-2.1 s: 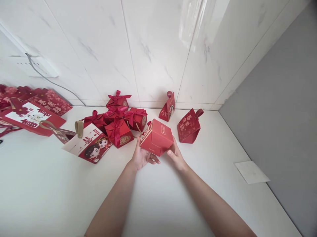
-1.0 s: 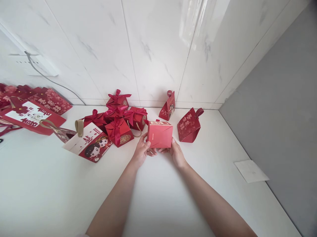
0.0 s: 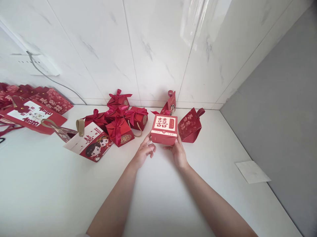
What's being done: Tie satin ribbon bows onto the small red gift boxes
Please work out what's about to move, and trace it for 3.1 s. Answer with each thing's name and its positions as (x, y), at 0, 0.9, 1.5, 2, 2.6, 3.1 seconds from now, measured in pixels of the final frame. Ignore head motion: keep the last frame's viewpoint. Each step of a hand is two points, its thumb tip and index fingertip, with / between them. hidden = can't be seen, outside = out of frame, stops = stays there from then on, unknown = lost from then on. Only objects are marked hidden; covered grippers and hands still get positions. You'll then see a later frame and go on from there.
red gift box with cream double-happiness panel and bow: (164, 130) (158, 138) (146, 132) (139, 133) (161, 144) (152, 152)
left hand: (153, 145)/(153, 131) (157, 147)/(148, 130) (132, 134)/(145, 130) (134, 136)/(150, 132) (146, 141)/(144, 130) (128, 135)/(142, 128)
right hand: (176, 138)/(175, 129) (169, 145)/(174, 134) (169, 143)/(166, 135) (168, 143)/(164, 138) (180, 139)/(173, 135) (182, 138)/(173, 142)

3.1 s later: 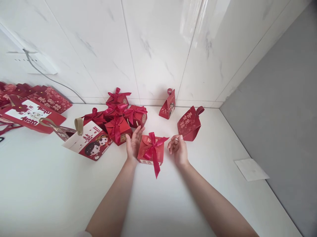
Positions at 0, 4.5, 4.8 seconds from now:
left hand: (127, 134)/(141, 127) outside (94, 152)/(98, 141)
right hand: (181, 136)/(173, 141) (173, 143)/(172, 141) (172, 141)/(170, 139)

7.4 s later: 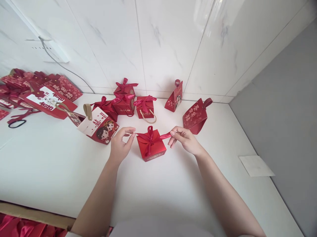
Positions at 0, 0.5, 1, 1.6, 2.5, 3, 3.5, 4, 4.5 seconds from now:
red gift box with gold round emblem and satin ribbon: (152, 145) (153, 145) (148, 145) (146, 157) (145, 157) (144, 157) (146, 157) (144, 148) (148, 146)
left hand: (134, 134)/(135, 132) (145, 144)/(144, 146) (139, 145)/(137, 146) (140, 155)/(137, 156) (135, 150)/(134, 154) (135, 144)/(129, 155) (143, 148)/(141, 152) (134, 134)/(134, 135) (143, 145)/(139, 148)
right hand: (172, 132)/(172, 137) (167, 137)/(166, 141) (170, 138)/(166, 143) (167, 139)/(165, 143) (167, 140)/(165, 143) (167, 140)/(164, 143) (166, 140)/(165, 143) (166, 140)/(164, 144) (165, 135)/(161, 131)

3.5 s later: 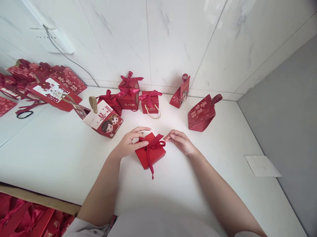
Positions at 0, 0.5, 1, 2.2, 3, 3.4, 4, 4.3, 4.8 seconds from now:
red gift box with gold round emblem and satin ribbon: (151, 151) (148, 142) (153, 140) (159, 138) (157, 138) (160, 149) (161, 149) (161, 144) (159, 145)
left hand: (147, 143)/(145, 146) (139, 128)/(138, 129) (148, 140)/(144, 142) (113, 124)/(111, 126) (147, 136)/(142, 142) (144, 141)/(136, 147) (143, 141)/(139, 148) (146, 141)/(144, 147) (142, 142)/(139, 146)
right hand: (171, 135)/(169, 138) (171, 136)/(169, 139) (170, 130)/(166, 126) (209, 135)/(209, 140) (171, 144)/(168, 133) (172, 142)/(166, 139) (173, 137)/(167, 138) (174, 134)/(168, 136) (176, 134)/(171, 138)

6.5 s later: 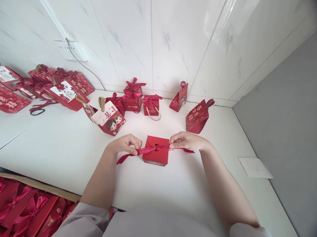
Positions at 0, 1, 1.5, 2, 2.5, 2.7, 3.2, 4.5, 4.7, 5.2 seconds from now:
left hand: (138, 156)/(135, 156) (157, 140)/(157, 143) (155, 136)/(152, 141) (156, 139)/(155, 143) (156, 138)/(155, 141) (157, 137)/(157, 141) (160, 142)/(162, 141) (146, 145)/(147, 148) (154, 147)/(154, 151) (158, 142)/(158, 142)
right hand: (171, 147)/(171, 151) (167, 141)/(163, 142) (164, 142)/(164, 146) (171, 137)/(174, 146) (166, 142)/(166, 145) (168, 140)/(168, 145) (164, 142)/(158, 141) (171, 141)/(173, 146) stops

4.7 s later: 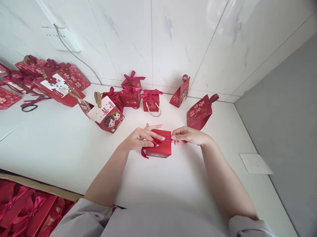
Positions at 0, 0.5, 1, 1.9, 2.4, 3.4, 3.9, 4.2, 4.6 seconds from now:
left hand: (155, 145)/(154, 149) (158, 139)/(158, 140) (159, 142)/(160, 138) (161, 141)/(163, 140) (160, 140)/(163, 138) (160, 136)/(161, 141) stops
right hand: (172, 138)/(174, 143) (173, 137)/(173, 142) (170, 141)/(170, 145) (163, 140)/(157, 145) (168, 142)/(167, 143) (199, 142)/(200, 157) (219, 148)/(230, 172) (231, 159)/(242, 189) (169, 131)/(169, 138)

